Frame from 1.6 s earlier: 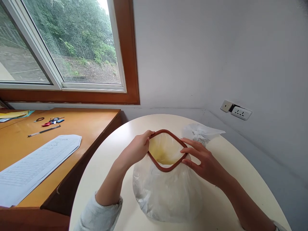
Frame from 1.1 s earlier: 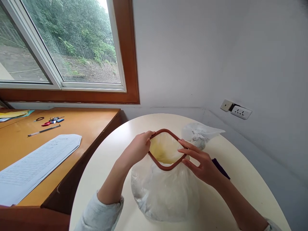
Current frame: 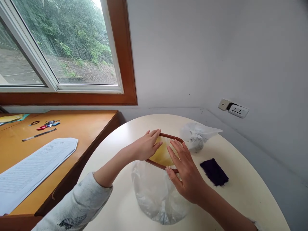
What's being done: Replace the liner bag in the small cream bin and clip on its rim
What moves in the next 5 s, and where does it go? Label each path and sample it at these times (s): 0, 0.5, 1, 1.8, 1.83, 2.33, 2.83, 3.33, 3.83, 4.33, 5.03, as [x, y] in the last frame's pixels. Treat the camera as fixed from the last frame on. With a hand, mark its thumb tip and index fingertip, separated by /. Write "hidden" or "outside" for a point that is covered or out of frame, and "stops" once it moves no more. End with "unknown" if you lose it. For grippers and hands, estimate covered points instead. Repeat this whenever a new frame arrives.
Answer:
small cream bin: [161, 164] [161, 164] [166, 172] [229, 172] [229, 171] [230, 162] [222, 150] stops
brown square bin rim: [165, 152] [168, 159] [165, 160] [231, 157] [231, 156] [234, 149] [227, 138] stops
loose translucent liner bag: [161, 188] [161, 188] [173, 194] [237, 196] [237, 196] [238, 183] [230, 166] [225, 169] stops
left hand: [163, 141]/[162, 131] [137, 169]/[140, 147] [168, 194]/[146, 154] [229, 194]/[200, 148] [229, 192]/[200, 147] [232, 182]/[204, 145] [222, 166]/[199, 138] [174, 181]/[173, 154] [146, 204]/[150, 174] unknown
right hand: [169, 169]/[165, 147] [193, 155]/[190, 139] [210, 174]/[207, 162] [246, 221]/[227, 195] [247, 222]/[228, 195] [234, 208]/[224, 193] [224, 188]/[216, 177] outside/[207, 216] [170, 194]/[165, 172] unknown

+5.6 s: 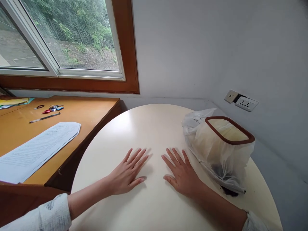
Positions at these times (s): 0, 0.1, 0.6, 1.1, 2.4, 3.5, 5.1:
small cream bin: [222, 143] [222, 143] [222, 143] [222, 143] [192, 135] [89, 116] [163, 158]
brown square bin rim: [230, 130] [230, 130] [230, 130] [230, 130] [205, 123] [168, 127] [223, 167]
loose translucent liner bag: [222, 157] [222, 157] [222, 157] [222, 157] [189, 160] [112, 132] [162, 169]
left hand: [144, 179]/[150, 157] [146, 174]/[152, 154] [180, 160]/[186, 139] [211, 152]/[218, 131] [197, 149]/[189, 114] [108, 128]/[64, 101] [144, 157]/[143, 156]
right hand: [166, 176]/[162, 157] [167, 175]/[163, 156] [207, 150]/[203, 134] [227, 140]/[228, 129] [212, 132]/[209, 140] [171, 139]/[169, 140] [180, 151]/[182, 156]

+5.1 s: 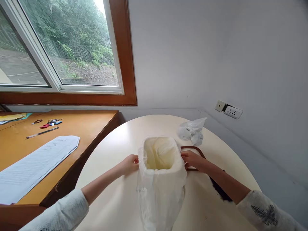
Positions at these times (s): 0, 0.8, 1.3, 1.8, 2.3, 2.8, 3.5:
loose translucent liner bag: [162, 178] [157, 164] [162, 157] [171, 173] [169, 168] [170, 171] [169, 152]
left hand: [145, 166]/[143, 165] [139, 131]/[146, 130] [126, 135]/[122, 135] [142, 155]/[144, 146] [129, 157]/[127, 159] [114, 164]/[114, 163] unknown

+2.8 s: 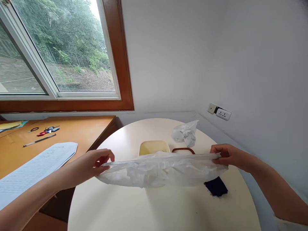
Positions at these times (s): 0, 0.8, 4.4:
loose translucent liner bag: [161, 170] [162, 153] [133, 97]
right hand: [213, 160]/[218, 161] [210, 141]/[213, 140] [134, 122]/[127, 121]

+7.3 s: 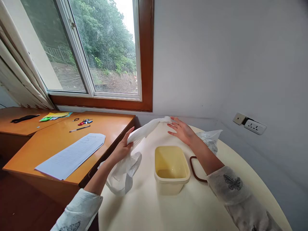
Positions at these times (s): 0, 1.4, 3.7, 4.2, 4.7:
small cream bin: [171, 171] [177, 171] hidden [184, 178] [182, 178]
loose translucent liner bag: [131, 148] [127, 170] stops
dark purple cloth: [247, 202] [247, 202] [239, 201] [251, 224] [226, 190]
left hand: [133, 144]/[132, 132] [175, 197]/[158, 155] unknown
right hand: [176, 118]/[171, 117] [189, 182]/[184, 172] [238, 206]/[234, 201] [254, 213]/[248, 209] [227, 175]/[214, 162]

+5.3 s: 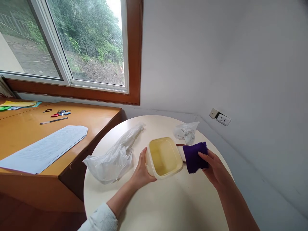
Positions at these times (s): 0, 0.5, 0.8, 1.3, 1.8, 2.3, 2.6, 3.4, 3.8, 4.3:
small cream bin: [164, 158] [164, 157] [161, 155] [157, 152] [156, 150] [156, 150] [157, 151] [156, 155] [154, 158] [157, 157]
knotted white trash bag: [187, 132] [187, 132] [187, 132] [187, 132] [182, 129] [182, 112] [174, 108] [150, 145] [155, 142] [160, 145]
dark purple cloth: [196, 157] [201, 156] [208, 161] [203, 175] stops
right hand: [199, 151]/[195, 149] [204, 152]/[201, 149] [209, 157]/[206, 155] [200, 144]/[202, 140] [186, 126]/[186, 125] [193, 104]/[193, 106] [188, 97]/[189, 101] [157, 143]/[154, 141] [159, 141]/[157, 137] [203, 177]/[198, 173]

